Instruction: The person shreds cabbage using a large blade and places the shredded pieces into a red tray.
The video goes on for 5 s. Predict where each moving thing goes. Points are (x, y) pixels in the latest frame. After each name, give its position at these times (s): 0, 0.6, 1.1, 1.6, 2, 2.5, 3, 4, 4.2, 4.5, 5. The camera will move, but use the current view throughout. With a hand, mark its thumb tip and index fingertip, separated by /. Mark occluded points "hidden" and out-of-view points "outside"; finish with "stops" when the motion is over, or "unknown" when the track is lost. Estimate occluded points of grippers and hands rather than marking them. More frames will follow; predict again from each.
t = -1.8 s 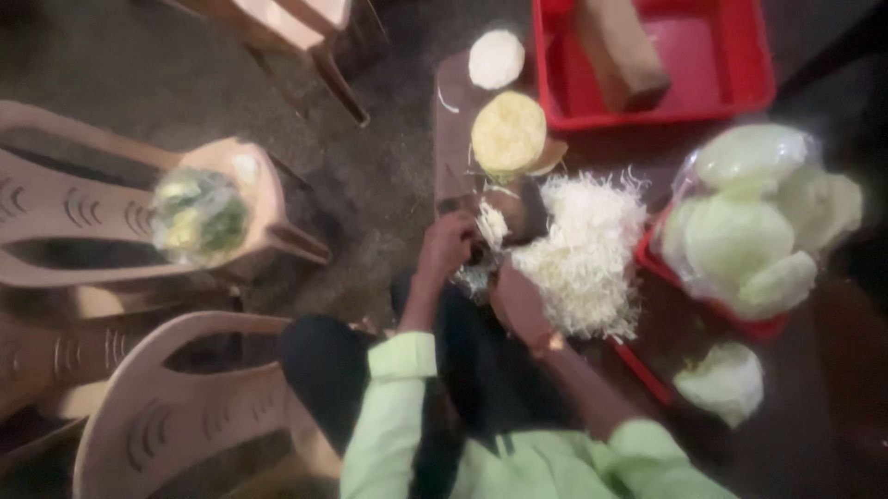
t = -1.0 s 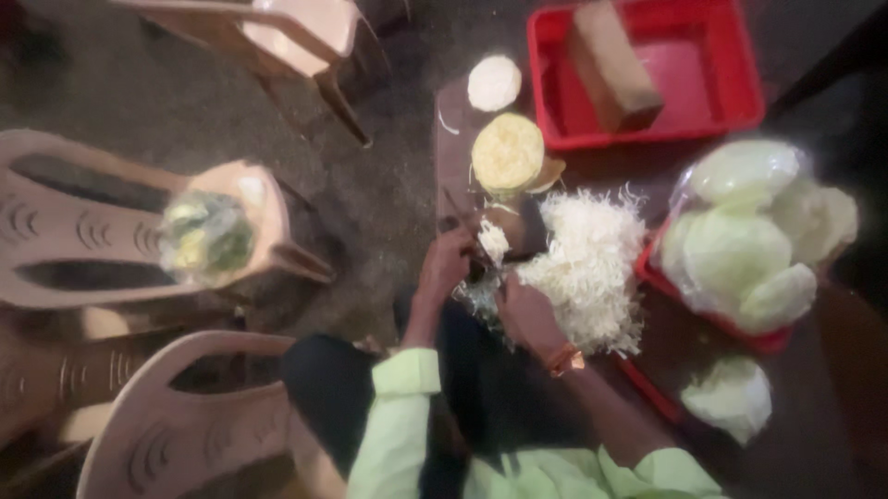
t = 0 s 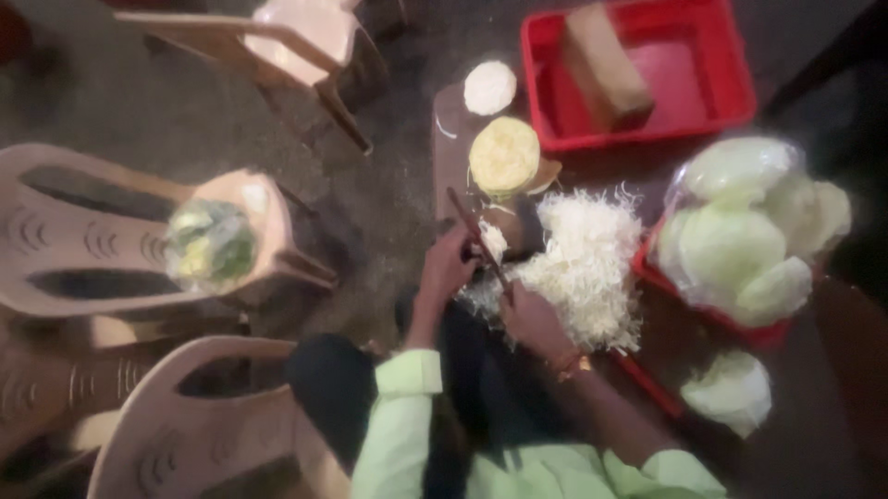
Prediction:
long knife with red spine: (477, 238) (569, 240) (609, 212) (601, 222) (594, 229) (543, 257) (553, 259) (545, 269) (565, 262) (760, 211) (880, 211)
small clump of cabbage shreds: (491, 240) (515, 255) (543, 272) (546, 266) hidden hidden hidden hidden hidden hidden hidden
left hand: (478, 259)/(475, 238) (508, 261)/(512, 246) (544, 278)/(544, 267) (554, 271)/(556, 259) (569, 299)/(558, 277) (501, 240)/(497, 228) (526, 269)/(518, 234) (489, 264)/(467, 214) stops
right hand: (504, 297)/(511, 293) (571, 306)/(580, 306) (594, 283)/(600, 269) (590, 285)/(601, 288) (585, 288)/(595, 289) (549, 310)/(557, 305) (554, 314)/(560, 315) (556, 326)/(563, 331) (569, 321)/(573, 321) (681, 285)/(695, 284) (762, 266)/(808, 261)

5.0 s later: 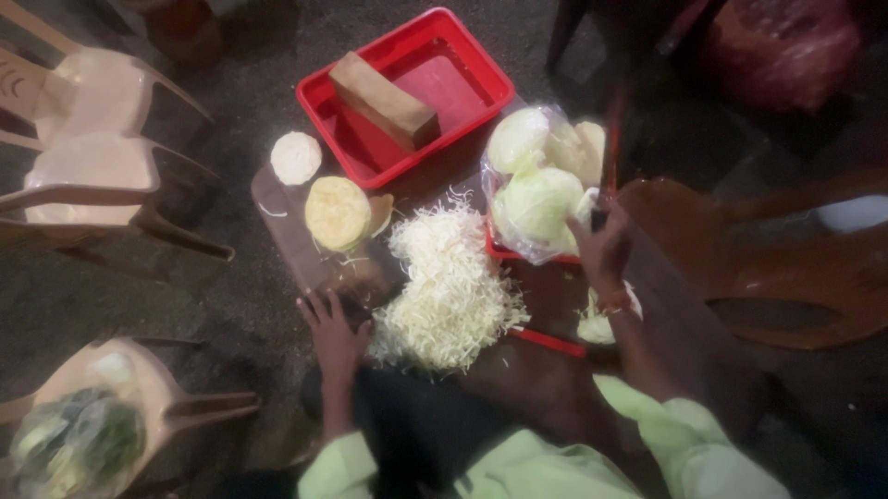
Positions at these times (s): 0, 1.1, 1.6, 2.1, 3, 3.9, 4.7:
long knife with red spine: (612, 146) (605, 95) (598, 109) (590, 126) (398, 302) (415, 284) (415, 280)
pale cabbage chunk: (584, 150) (588, 147) (614, 137) (523, 209) (314, 290) (360, 288) (349, 292)
left hand: (371, 324)/(326, 289) (363, 328)/(326, 289) (362, 331)/(328, 291) (402, 284)/(392, 264) (313, 299)/(281, 287) (383, 323)/(354, 282) (380, 305)/(339, 268)
right hand: (567, 219)/(593, 201) (573, 154)/(610, 134) (612, 138)/(645, 119) (553, 209)/(545, 201) (417, 341)/(424, 334) (432, 343)/(437, 339) (431, 339)/(432, 339)

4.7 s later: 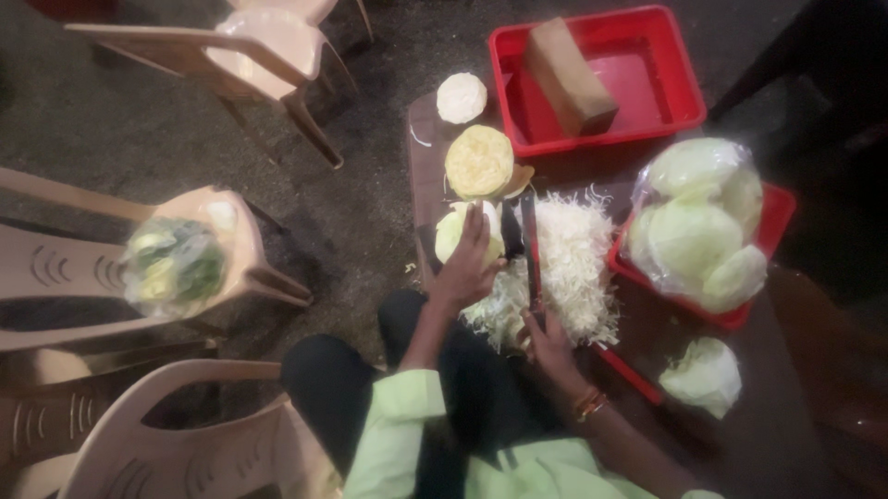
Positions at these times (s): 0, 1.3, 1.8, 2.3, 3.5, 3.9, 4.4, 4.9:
long knife with red spine: (533, 252) hidden (696, 250) (525, 265) (463, 236) (459, 235) (448, 226) (467, 243)
pale cabbage chunk: (468, 236) (498, 250) (463, 235) (474, 250) (468, 250) (466, 246) (463, 235) (468, 239)
loose green cabbage leaf: (502, 298) (670, 255) (701, 332) stops
left hand: (505, 259)/(481, 209) (512, 283)/(476, 211) (460, 261)/(442, 208) (483, 282)/(447, 222) (466, 255)/(433, 233) (445, 239)/(430, 235) (444, 239)/(439, 244) (448, 242)/(439, 242)
right hand: (526, 313)/(524, 314) (490, 229)/(491, 210) (521, 303)/(526, 287) (532, 351)/(539, 333) (495, 292)/(508, 289) (495, 287)/(510, 282) (484, 268)/(495, 264) (501, 284)/(512, 280)

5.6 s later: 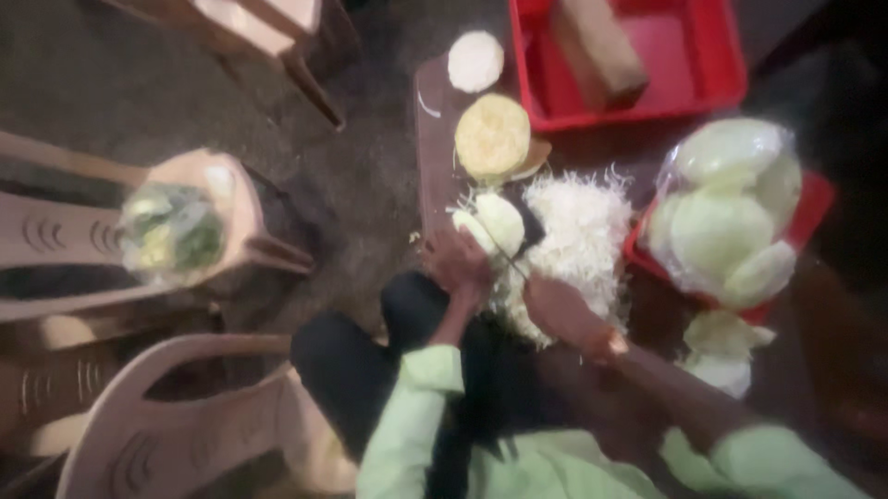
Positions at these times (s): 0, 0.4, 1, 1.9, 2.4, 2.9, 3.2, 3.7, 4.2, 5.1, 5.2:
long knife with red spine: (493, 240) (487, 244) (490, 250) (493, 264) (481, 238) (509, 204) (524, 179) (488, 133) (465, 153) (509, 165) (509, 164)
pale cabbage chunk: (498, 225) (497, 235) (505, 239) (511, 239) (511, 239) (511, 239) (501, 231) (494, 213) (489, 223) (505, 232) (504, 232)
pale cabbage wedge: (472, 231) (470, 239) (474, 246) (474, 258) (466, 262) (471, 264) (468, 253) (423, 208) (461, 186) stops
left hand: (469, 236)/(458, 232) (468, 235)/(455, 229) (465, 236)/(451, 227) (466, 240)/(451, 235) (467, 249)/(441, 247) (483, 259)/(444, 248) (485, 254)/(445, 244) (408, 195)/(383, 199) (455, 180)/(441, 177) (482, 249)/(509, 208) (484, 249)/(506, 209)
right hand: (528, 291)/(534, 284) (519, 299)/(523, 289) (526, 305)/(530, 290) (495, 312)/(511, 297) (489, 312)/(501, 298) (491, 294)/(511, 289) (488, 258)/(530, 233) (481, 230)/(515, 210) (487, 242)/(505, 212) (513, 258)/(533, 230) (516, 254)/(531, 228)

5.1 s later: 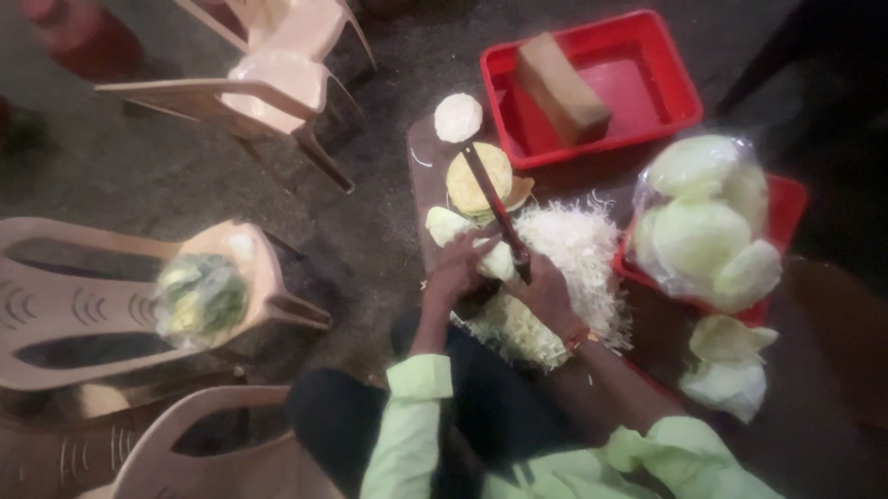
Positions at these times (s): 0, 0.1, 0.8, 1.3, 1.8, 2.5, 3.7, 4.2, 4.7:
long knife with red spine: (491, 197) (490, 196) (477, 207) (491, 189) (518, 199) (539, 238) hidden hidden hidden
pale cabbage chunk: (497, 259) (495, 259) (492, 259) (494, 262) (501, 269) (505, 281) (523, 278) (525, 277) (527, 272)
left hand: (477, 277)/(498, 236) (479, 277)/(495, 237) (477, 273)/(482, 249) (488, 285)/(474, 250) (495, 291)/(486, 255) (510, 302)/(481, 263) (516, 287)/(521, 282) stops
right hand: (505, 281)/(520, 253) (507, 276)/(518, 251) (514, 272)/(516, 252) (510, 267)/(519, 239) (525, 279)/(538, 262) (549, 309)/(562, 295) (551, 325)/(561, 326) (549, 325)/(556, 321) (548, 321)/(556, 312)

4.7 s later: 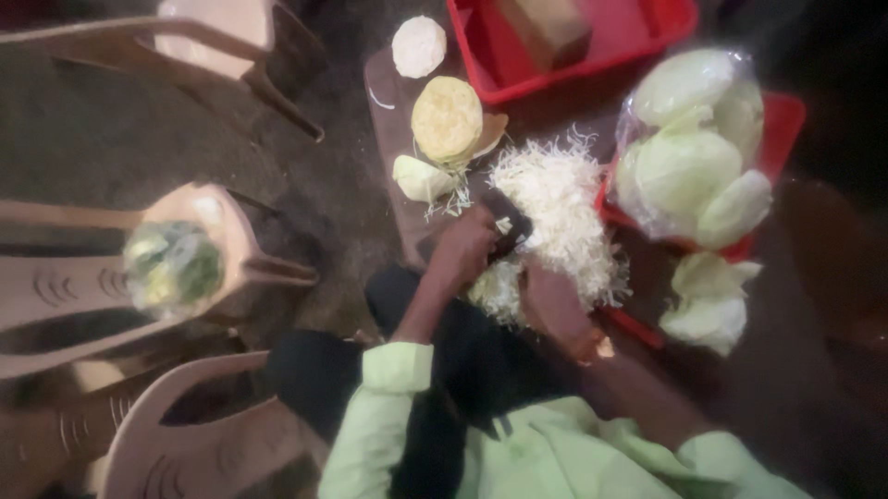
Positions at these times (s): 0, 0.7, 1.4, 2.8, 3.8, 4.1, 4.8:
pale cabbage chunk: (498, 226) (499, 233) (497, 229) (487, 236) (482, 228) (482, 222) (479, 222)
right hand: (523, 276)/(532, 265) (518, 271)/(528, 264) (516, 278)/(529, 272) (505, 271)/(514, 267) (501, 268)/(514, 265) (503, 274)/(512, 262) (502, 285)/(510, 257)

